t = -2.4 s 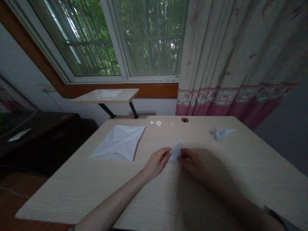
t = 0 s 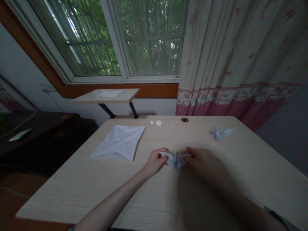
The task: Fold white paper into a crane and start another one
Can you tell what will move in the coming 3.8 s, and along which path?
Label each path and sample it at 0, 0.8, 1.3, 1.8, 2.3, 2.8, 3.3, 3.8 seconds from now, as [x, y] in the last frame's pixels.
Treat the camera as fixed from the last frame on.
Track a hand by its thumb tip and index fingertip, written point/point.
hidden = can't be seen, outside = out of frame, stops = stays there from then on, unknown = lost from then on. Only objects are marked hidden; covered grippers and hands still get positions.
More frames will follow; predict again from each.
white paper crane: [176, 160] [174, 147] [174, 148] [173, 151] [172, 151] [173, 150] [175, 152] [175, 155]
left hand: [170, 158]/[168, 160] [162, 143]/[161, 146] [161, 144]/[160, 146] [161, 147]/[166, 143] [169, 154]/[170, 150] [165, 151]/[168, 149] [167, 152]/[171, 150] [168, 153]/[172, 152]
right hand: [185, 157]/[185, 159] [188, 144]/[189, 150] [188, 145]/[189, 148] [186, 148]/[188, 154] [186, 147]/[186, 153] [191, 148]/[188, 158] [188, 147]/[185, 142] [185, 154]/[179, 146]

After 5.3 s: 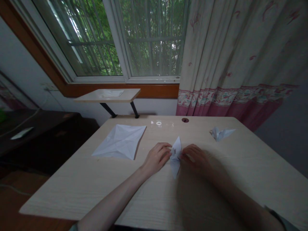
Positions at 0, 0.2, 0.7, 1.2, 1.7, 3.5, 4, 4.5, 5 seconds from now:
white paper crane: [176, 155] [176, 155] [175, 157] [174, 160] [171, 152] [224, 143] stops
left hand: [170, 154]/[172, 154] [170, 154]/[172, 154] [169, 154]/[172, 154] [170, 153]/[174, 148] [163, 145]/[159, 143] [205, 143]/[201, 142] [204, 141]/[201, 140] [203, 135]/[200, 137] [173, 125]/[174, 127]
right hand: [183, 156]/[182, 158] [184, 153]/[181, 152] [184, 155]/[182, 158] [182, 160]/[178, 158] [182, 154]/[183, 155] [235, 140]/[236, 145] [233, 138]/[235, 143] unknown

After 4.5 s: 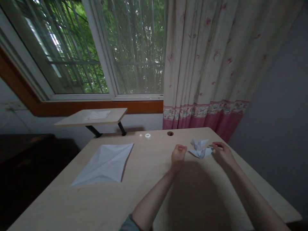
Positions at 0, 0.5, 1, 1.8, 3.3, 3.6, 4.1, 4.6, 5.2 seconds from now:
creased white paper sheet: [107, 163] [107, 163] [107, 163] [111, 163] [158, 163] stops
left hand: [186, 147]/[184, 149] [159, 141]/[160, 142] [119, 154]/[120, 153] [100, 162]/[99, 160] [141, 161]/[140, 154] [146, 161]/[143, 154] [145, 162]/[141, 148] [145, 164]/[144, 150] [134, 152]/[140, 153]

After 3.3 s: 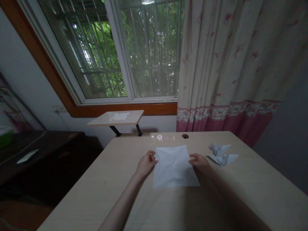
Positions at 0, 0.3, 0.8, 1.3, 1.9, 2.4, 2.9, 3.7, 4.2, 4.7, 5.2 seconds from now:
creased white paper sheet: [174, 166] [175, 166] [176, 165] [176, 167] [177, 168] [178, 171] [178, 176] [178, 177] [177, 177] [177, 175] [177, 173]
left hand: [156, 161]/[155, 154] [161, 162]/[158, 155] [160, 163]/[156, 149] [161, 165]/[159, 151] [151, 152]/[156, 153] [148, 151]/[160, 159] [154, 155]/[166, 160] [176, 180]/[177, 168] [176, 182]/[177, 168] [177, 178]/[177, 165] [177, 177]/[175, 163]
right hand: [189, 161]/[188, 158] [190, 159]/[189, 159] [194, 161]/[192, 156] [194, 162]/[191, 152] [204, 151]/[194, 149] [206, 151]/[194, 158] [196, 158]/[192, 167] [187, 179]/[176, 169] [182, 183]/[177, 168] [182, 179]/[178, 164] [181, 178]/[178, 164]

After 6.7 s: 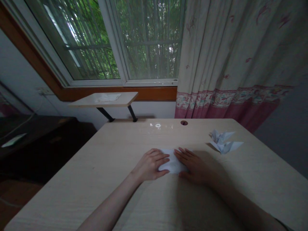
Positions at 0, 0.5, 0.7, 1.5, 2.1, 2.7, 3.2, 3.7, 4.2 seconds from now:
creased white paper sheet: [172, 161] [172, 159] [172, 162] [174, 169] [174, 163] stops
left hand: [169, 171]/[171, 161] [166, 163]/[169, 161] [165, 162]/[169, 159] [161, 160]/[166, 156] [165, 156]/[167, 142] [173, 172]/[173, 150] [173, 180]/[174, 156] unknown
right hand: [179, 174]/[174, 154] [183, 165]/[175, 158] [187, 161]/[176, 157] [192, 160]/[182, 155] [182, 156]/[178, 145] [182, 156]/[182, 143] [182, 156]/[187, 143] [187, 152]/[187, 145] [190, 152]/[183, 144]

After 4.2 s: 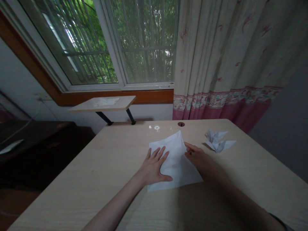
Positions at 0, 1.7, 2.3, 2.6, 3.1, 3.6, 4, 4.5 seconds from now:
creased white paper sheet: [173, 162] [166, 169] [166, 170] [167, 171] stops
left hand: [172, 182]/[169, 153] [149, 146]/[150, 138] [154, 148]/[157, 142] [159, 151]/[160, 146] [164, 161]/[163, 150] [168, 168]/[167, 152] [168, 166]/[170, 154] [168, 167]/[170, 154]

